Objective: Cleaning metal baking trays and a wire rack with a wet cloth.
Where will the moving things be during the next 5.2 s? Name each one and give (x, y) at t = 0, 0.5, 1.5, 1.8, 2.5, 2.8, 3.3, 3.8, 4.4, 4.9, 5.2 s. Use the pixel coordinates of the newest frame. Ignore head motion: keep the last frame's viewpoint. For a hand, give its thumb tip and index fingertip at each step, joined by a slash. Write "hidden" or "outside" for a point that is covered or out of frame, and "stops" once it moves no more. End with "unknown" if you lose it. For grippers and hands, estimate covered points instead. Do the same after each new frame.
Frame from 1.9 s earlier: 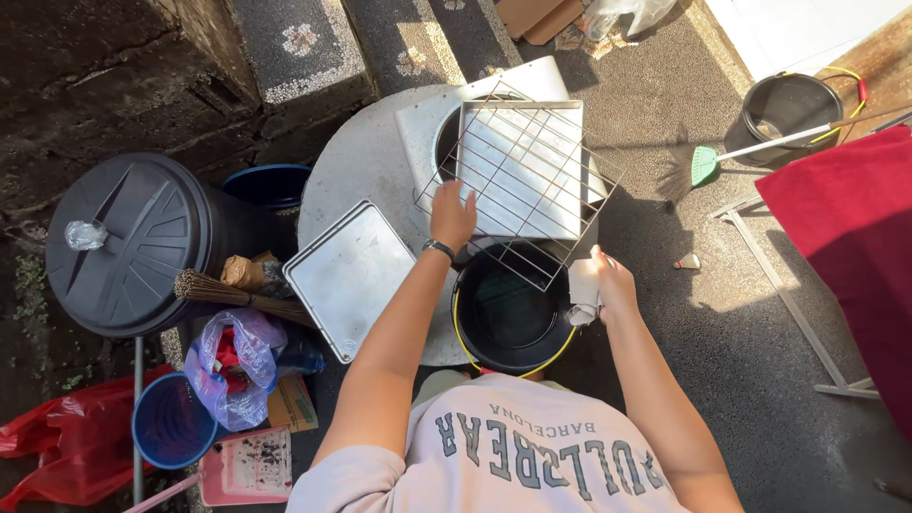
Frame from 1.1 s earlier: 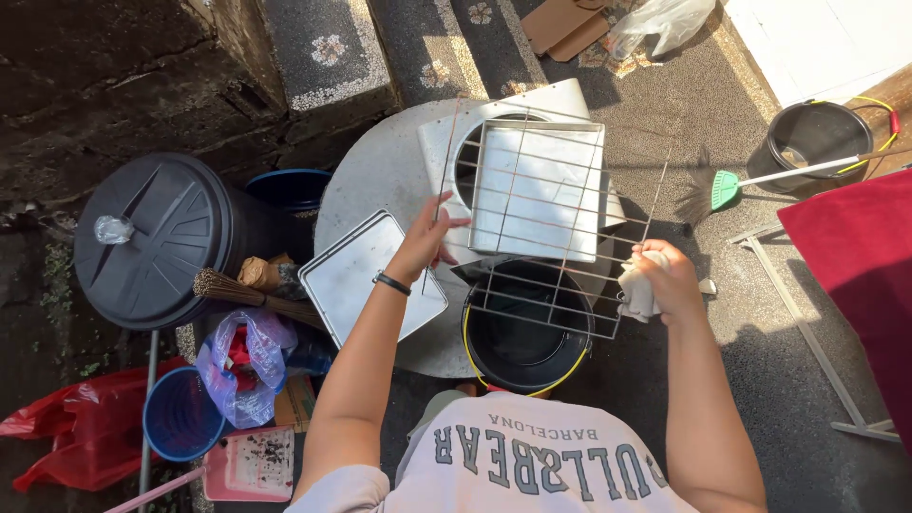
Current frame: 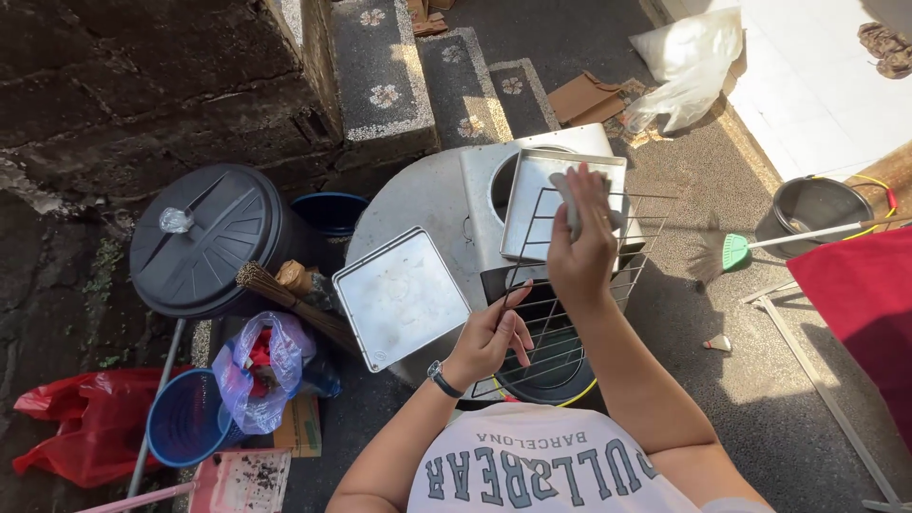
metal wire rack: (573, 292) (538, 252) (540, 242) (544, 245) (546, 232) (559, 231) (540, 234) (535, 225) (505, 210) (501, 204) (487, 191)
grey cleaning cloth: (573, 202) (720, 179) (515, 252) (660, 181) (597, 241) (621, 201) (526, 276) (573, 227) (638, 227) (476, 296) (604, 251)
left hand: (514, 314)/(530, 284) (477, 309)/(484, 276) (480, 307)/(487, 273) (477, 316)/(485, 278) (484, 307)/(491, 271) (497, 308)/(508, 273) (480, 300)/(487, 268) (471, 307)/(484, 263) (445, 307)/(454, 262) (460, 299)/(458, 257) (420, 300)/(433, 256)
right hand: (563, 206)/(567, 176) (741, 181)/(717, 171) (525, 262)/(511, 248) (638, 193)/(623, 204) (640, 221)/(610, 208) (600, 206)/(613, 191) (542, 274)/(515, 260) (550, 250)/(555, 234) (641, 225)/(620, 232) (479, 331)/(467, 291) (634, 240)/(612, 241)

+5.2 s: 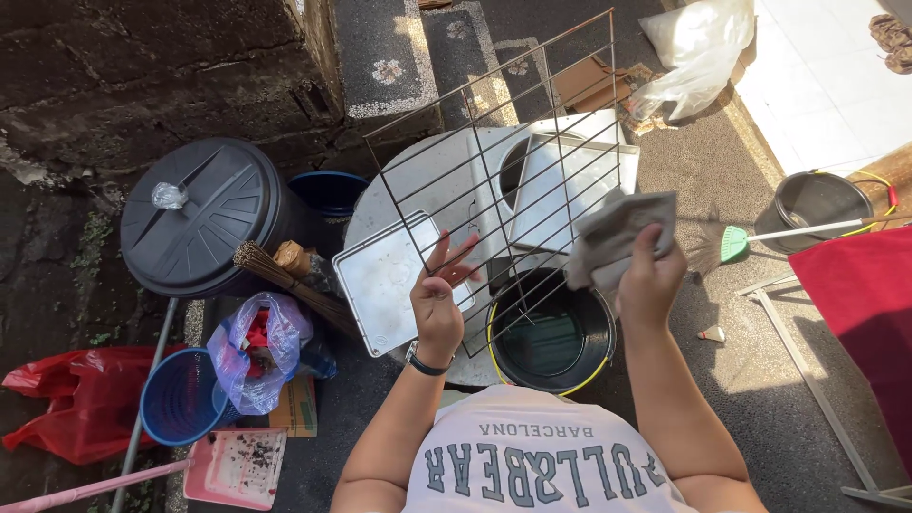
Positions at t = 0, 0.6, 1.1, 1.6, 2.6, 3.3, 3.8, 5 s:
metal wire rack: (506, 168) (526, 145) (524, 143) (481, 130) (465, 130) (489, 120) (484, 98) (558, 229)
grey cleaning cloth: (620, 237) (500, 272) (628, 185) (566, 255) (642, 163) (706, 203) (528, 303) (679, 133)
left hand: (432, 278)/(446, 233) (464, 254)/(471, 211) (455, 247)/(469, 204) (438, 234)/(434, 198) (426, 243)/(431, 218) (435, 233)/(434, 194) (443, 219)/(439, 177) (481, 271)/(504, 237)
right hand: (652, 226)/(628, 226) (495, 311)/(492, 273) (615, 202)/(616, 198) (607, 238)/(578, 236) (664, 170)/(649, 184) (739, 199)/(710, 183) (532, 323)/(521, 304) (677, 149)/(661, 147)

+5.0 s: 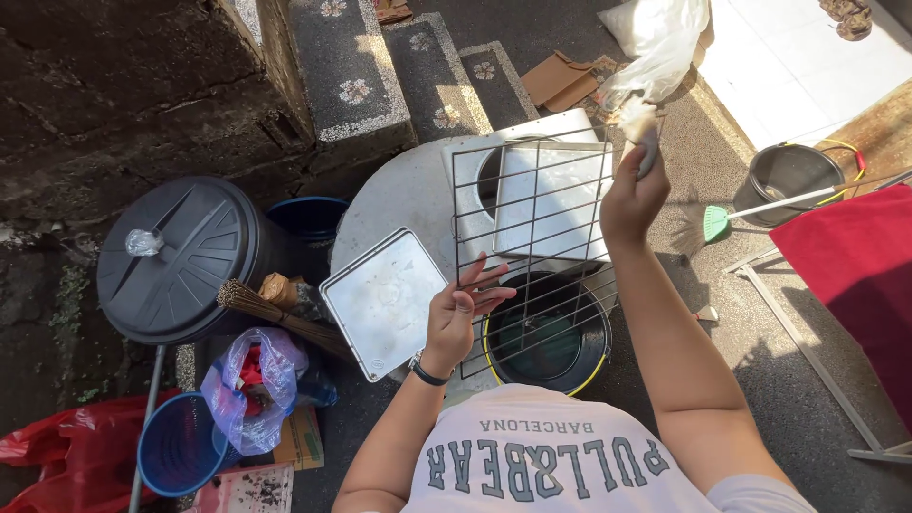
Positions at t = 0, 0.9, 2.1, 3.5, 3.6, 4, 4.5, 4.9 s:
metal wire rack: (534, 242) (447, 136) (520, 190) (542, 231) (540, 229) (544, 227) (555, 225) (525, 217)
grey cleaning cloth: (640, 131) (473, 302) (602, 303) (511, 201) (484, 232) (679, 142) (518, 230) (647, 175)
left hand: (463, 295)/(483, 256) (384, 249)/(396, 208) (543, 234)/(483, 180) (469, 298)/(488, 241) (477, 295)/(491, 249) (470, 303)/(483, 237) (496, 290)/(508, 254) (457, 291)/(467, 227)
right hand: (640, 147)/(625, 146) (487, 342)/(456, 305) (541, 289)/(543, 251) (502, 239)/(501, 189) (473, 267)/(465, 228) (699, 138)/(687, 125) (505, 268)/(506, 220) (691, 177)/(689, 148)

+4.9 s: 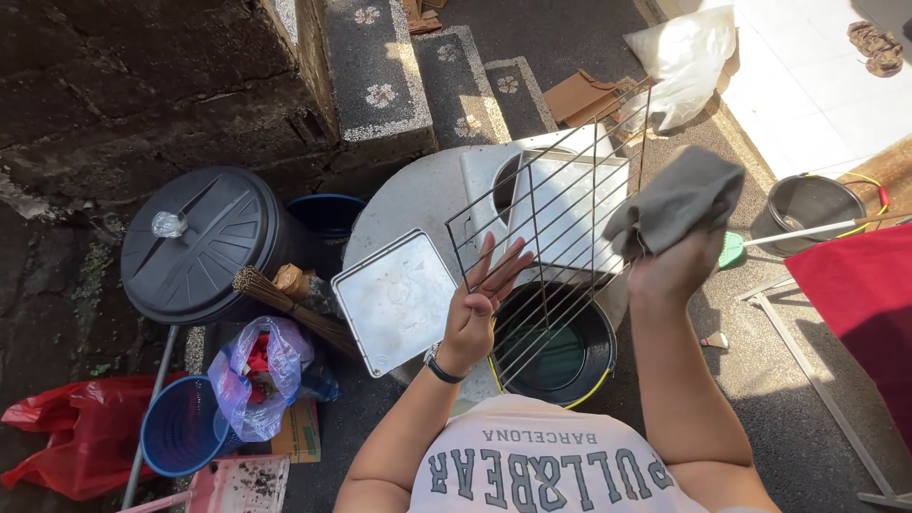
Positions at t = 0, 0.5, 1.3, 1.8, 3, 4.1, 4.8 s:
metal wire rack: (550, 231) (557, 229) (557, 234) (540, 224) (528, 218) (513, 208) (513, 214)
grey cleaning cloth: (673, 200) (568, 222) (647, 165) (529, 249) (506, 301) (518, 283) (631, 189)
left hand: (477, 297)/(491, 235) (492, 299)/(503, 235) (479, 301)/(491, 239) (486, 300)/(490, 234) (478, 294)/(474, 236) (443, 300)/(446, 240) (434, 309)/(443, 247)
right hand: (718, 206)/(717, 177) (553, 249)/(562, 207) (664, 175)/(638, 187) (521, 279)/(528, 239) (506, 329)/(502, 285) (513, 322)/(513, 276) (634, 198)/(636, 184)

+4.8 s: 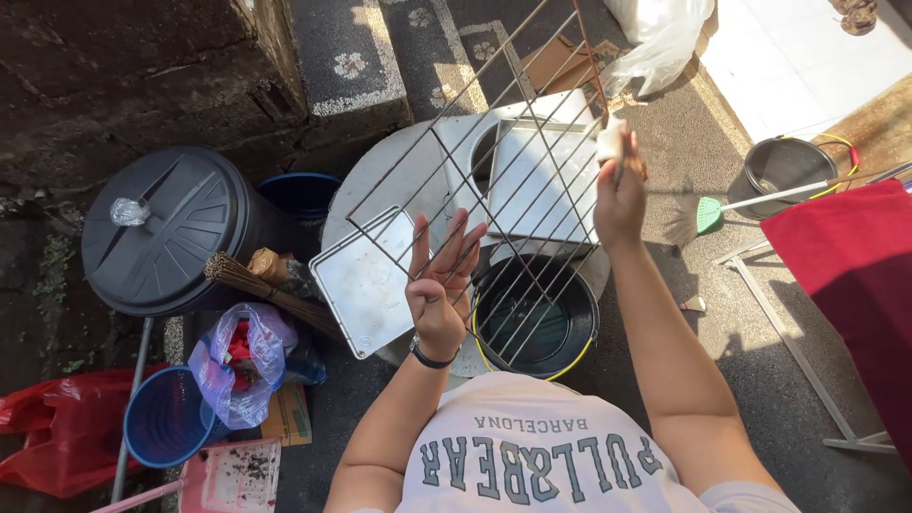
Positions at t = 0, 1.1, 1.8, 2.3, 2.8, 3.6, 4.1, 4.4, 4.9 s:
metal wire rack: (492, 178) (476, 179) (451, 160) (447, 179) (433, 174) (436, 181) (433, 181) (429, 172) (426, 169)
grey cleaning cloth: (613, 145) (623, 170) (509, 283) (592, 214) (536, 231) (584, 238) (551, 232) (521, 284) (541, 323)
left hand: (416, 283)/(421, 218) (410, 274)/(408, 217) (393, 267)/(389, 214) (389, 280)/(383, 225) (379, 286)/(369, 223) (376, 290)/(368, 231) (366, 291)/(361, 230) (364, 284)/(359, 224) (371, 274)/(357, 223)
right hand: (617, 155)/(618, 140) (625, 174)/(622, 156) (495, 320)/(488, 278) (636, 195)/(607, 181) (526, 264)/(527, 222) (631, 216)/(599, 212) (544, 256)/(553, 219) (526, 298)/(527, 261) (565, 293)/(540, 295)

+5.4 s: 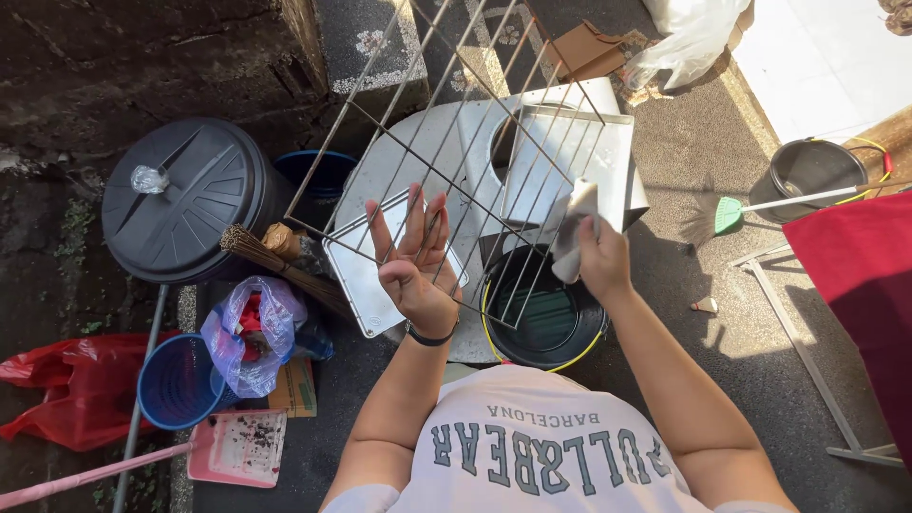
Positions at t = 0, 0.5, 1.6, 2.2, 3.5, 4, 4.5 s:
metal wire rack: (445, 147) (418, 126) (530, 175) (534, 180) (565, 168) stops
grey cleaning cloth: (573, 228) (515, 302) (572, 274) (569, 276) (590, 312) (585, 331) (535, 293)
left hand: (381, 263)/(371, 202) (384, 241)/(364, 191) (457, 183)/(458, 204) (457, 184)/(458, 204) (510, 250)/(506, 253) (591, 325)/(583, 307) (549, 309)/(547, 307)
right hand: (585, 220)/(575, 221) (527, 306)/(518, 306) (565, 236)/(565, 247) (559, 237)/(562, 252) (616, 271)/(581, 275) (589, 290)/(562, 302) (552, 325)/(560, 282)

